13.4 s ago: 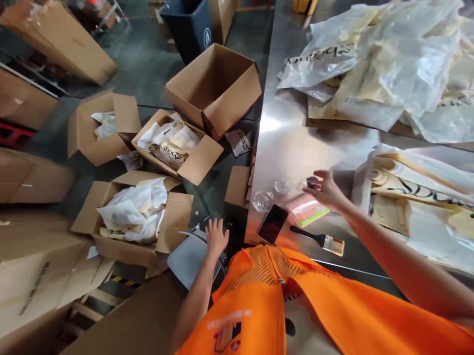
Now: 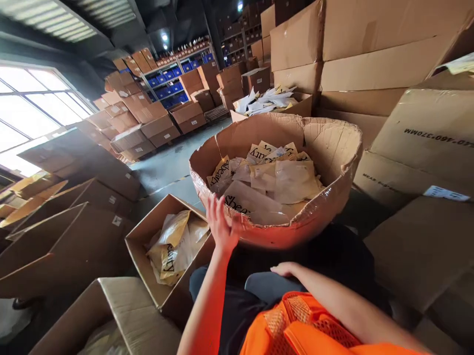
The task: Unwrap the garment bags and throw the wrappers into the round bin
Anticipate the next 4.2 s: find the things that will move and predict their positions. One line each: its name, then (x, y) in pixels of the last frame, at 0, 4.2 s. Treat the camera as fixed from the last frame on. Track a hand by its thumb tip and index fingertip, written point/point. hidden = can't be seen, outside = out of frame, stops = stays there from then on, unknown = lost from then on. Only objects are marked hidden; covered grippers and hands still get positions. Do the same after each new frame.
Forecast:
left hand: (236, 217)/(223, 203) (227, 233)/(229, 229)

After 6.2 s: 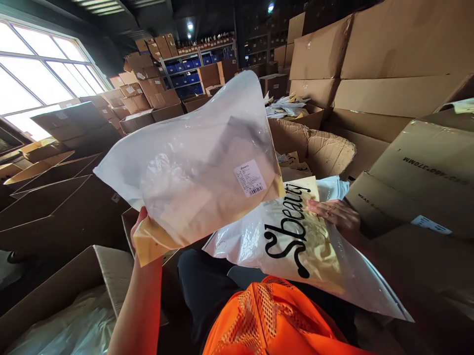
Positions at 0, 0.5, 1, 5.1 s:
frosted Sbeauty bag with dark contents: hidden (188, 171) (153, 220) (186, 220)
white and yellow Sbeauty garment bag: (293, 240) (294, 240) (288, 233) (206, 273)
right hand: (323, 214)/(309, 207) (321, 216)/(310, 207) (322, 218)/(307, 209) (321, 224)/(302, 211)

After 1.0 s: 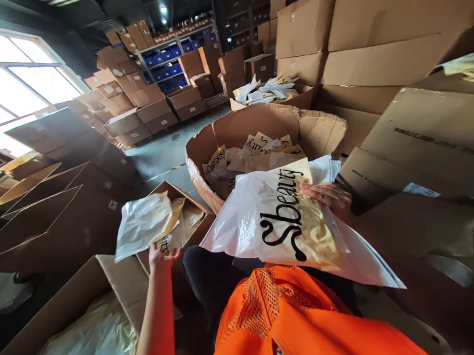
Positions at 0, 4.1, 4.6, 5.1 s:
frosted Sbeauty bag with dark contents: (148, 224) (183, 219) (183, 219) hidden
white and yellow Sbeauty garment bag: (285, 219) (211, 266) hidden hidden
white Sbeauty garment bag: hidden (293, 205) (292, 207) (188, 190)
frosted garment bag with barcode label: hidden (340, 266) (339, 267) (301, 227)
left hand: (153, 229)/(165, 228) (204, 289)/(207, 295) (248, 226)/(254, 204) (177, 220)/(178, 217)

